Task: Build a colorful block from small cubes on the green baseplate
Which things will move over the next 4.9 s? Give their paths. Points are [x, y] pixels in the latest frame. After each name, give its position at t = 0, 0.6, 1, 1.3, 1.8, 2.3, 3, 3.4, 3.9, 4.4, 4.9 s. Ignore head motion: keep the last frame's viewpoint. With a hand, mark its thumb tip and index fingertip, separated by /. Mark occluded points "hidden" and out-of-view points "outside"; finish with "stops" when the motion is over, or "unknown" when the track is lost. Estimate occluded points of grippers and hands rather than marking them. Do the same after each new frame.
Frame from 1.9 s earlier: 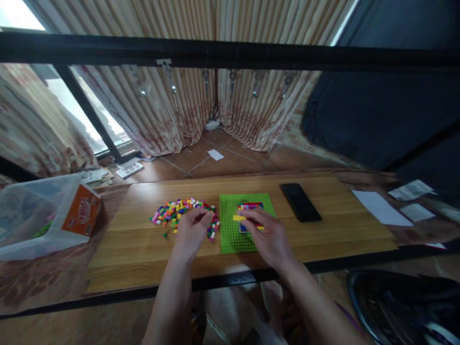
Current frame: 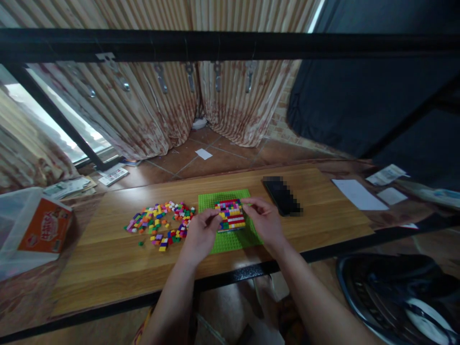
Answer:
yellow brick: [221, 215] [235, 218] [246, 209] [237, 211] [237, 213] [236, 213] hidden hidden hidden hidden hidden
left hand: [223, 217]/[226, 218] [236, 220]/[238, 221] [218, 211]/[215, 211] [222, 214]/[220, 214] [222, 214]/[219, 214] [221, 214]/[220, 214] [221, 221]/[226, 213] [155, 230]/[164, 221] [156, 216]/[162, 206] [171, 227]/[175, 222] [175, 227]/[178, 224]
right hand: [243, 206]/[239, 204] [238, 217]/[233, 216] [247, 209]/[246, 211] [243, 211]/[242, 212] [242, 211]/[244, 212] [242, 210]/[244, 212] [246, 204]/[248, 206] [248, 202]/[250, 202] [245, 203]/[247, 202] stops

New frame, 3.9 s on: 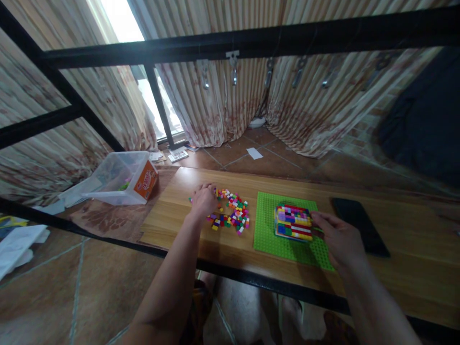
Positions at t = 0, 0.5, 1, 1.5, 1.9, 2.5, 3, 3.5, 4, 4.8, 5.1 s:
yellow brick: hidden [228, 208] [229, 207] [265, 211] [287, 220] [284, 220] [282, 217] [284, 221] stops
left hand: [213, 195]/[218, 188] [224, 209]/[227, 206] [227, 211]/[229, 209] [257, 211]/[261, 214] [278, 220]/[281, 222] [277, 221]/[280, 223] [284, 217]/[279, 221] [272, 210]/[271, 219] [223, 196]/[227, 184] [220, 207]/[229, 204] [240, 205]/[243, 207]
right hand: [310, 214]/[310, 214] [310, 215]/[308, 213] [309, 216]/[306, 215] [316, 211]/[311, 211] [311, 212]/[306, 212] [289, 215]/[302, 204] [287, 215]/[303, 204] [301, 212]/[305, 205] [302, 214]/[303, 208] stops

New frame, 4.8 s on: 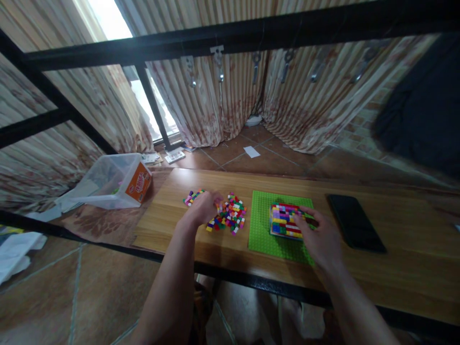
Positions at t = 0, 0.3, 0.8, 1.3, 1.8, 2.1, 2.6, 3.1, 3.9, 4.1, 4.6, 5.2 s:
white brick: hidden hidden hidden hidden [261, 215] [277, 228] [278, 222] stops
left hand: [214, 208]/[224, 205] [235, 206]/[238, 207] [226, 205]/[231, 206] [227, 207]/[231, 207] [257, 217]/[258, 223] [275, 231]/[277, 237] [273, 219]/[270, 226] [281, 217]/[275, 224] [279, 217]/[274, 221] [282, 216]/[275, 220] [281, 212]/[273, 222] [278, 216]/[275, 221]
right hand: [296, 214]/[298, 209] [296, 215]/[298, 209] [296, 216]/[297, 209] [294, 216]/[297, 208] [285, 225]/[276, 217] [285, 232]/[276, 227] [286, 223]/[282, 221] [287, 222]/[286, 219] [289, 221]/[289, 218] [293, 219]/[293, 215] [290, 213]/[300, 205] [287, 216]/[299, 206]

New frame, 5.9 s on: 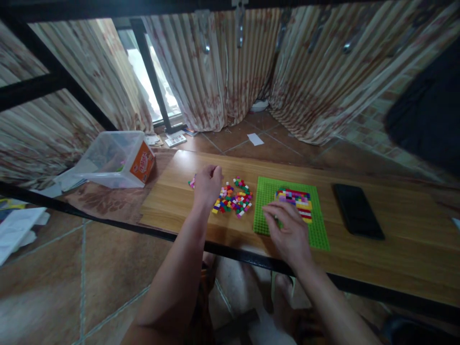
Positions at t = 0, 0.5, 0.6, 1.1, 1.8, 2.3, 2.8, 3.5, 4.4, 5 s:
pile of small colorful bricks: [229, 196] [229, 196] [229, 196] [229, 196] [226, 195] [225, 196] [218, 198] stops
small green brick: hidden hidden hidden hidden hidden hidden hidden hidden [264, 188] [320, 196]
small orange brick: hidden hidden hidden hidden hidden hidden hidden hidden [260, 189] [317, 200]
left hand: [220, 168]/[223, 175] [229, 178]/[232, 184] [234, 180]/[235, 188] [208, 179]/[212, 177] [214, 175]/[219, 176] [212, 169]/[218, 170] [192, 174]/[192, 171] [188, 173]/[189, 169] [263, 191]/[262, 194] [321, 202]/[313, 203]
right hand: [269, 213]/[261, 209] [244, 213]/[240, 216] [246, 212]/[242, 215] [245, 215]/[240, 218] [247, 210]/[242, 212] [246, 196]/[246, 184] [232, 182]/[229, 179] [215, 182]/[216, 181] [266, 191]/[260, 184] [322, 199]/[318, 201]

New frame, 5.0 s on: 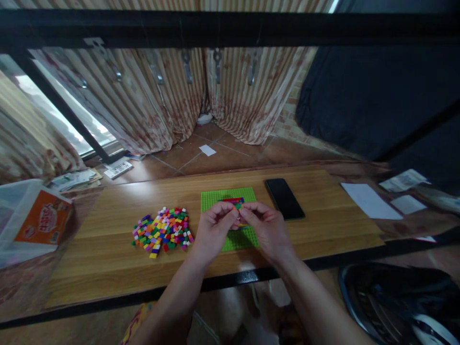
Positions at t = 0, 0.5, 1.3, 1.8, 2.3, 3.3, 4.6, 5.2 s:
small green brick: [239, 206] [235, 209] hidden hidden [233, 208] [232, 216] hidden hidden
small orange brick: [238, 211] [238, 211] hidden hidden hidden [229, 213] hidden [229, 215]
left hand: [241, 212]/[238, 213] [236, 212]/[234, 214] [220, 207]/[219, 210] [223, 209]/[221, 213] [228, 215]/[227, 218] [233, 221]/[236, 222] [222, 215]/[224, 215] [233, 218]/[234, 217]
right hand: [240, 210]/[239, 211] [242, 210]/[240, 211] [234, 216]/[233, 214] [231, 217]/[235, 214] [235, 208]/[235, 206] [234, 214]/[232, 217] [235, 216]/[237, 214] [232, 215]/[229, 215]

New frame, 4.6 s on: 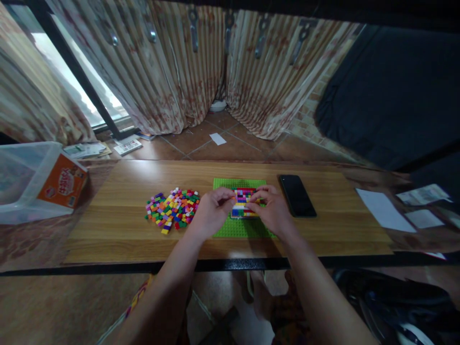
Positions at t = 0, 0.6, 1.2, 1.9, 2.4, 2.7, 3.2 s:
left hand: [236, 202]/[238, 202] [247, 206]/[248, 205] [234, 202]/[234, 199] [242, 205]/[233, 199] [224, 191]/[216, 187] [193, 183]/[191, 179] [183, 185]/[184, 182]
right hand: [246, 205]/[249, 203] [246, 203]/[243, 203] [248, 206]/[245, 207] [248, 208]/[247, 208] [243, 206]/[242, 211] [207, 228]/[200, 230] [199, 224]/[194, 221]

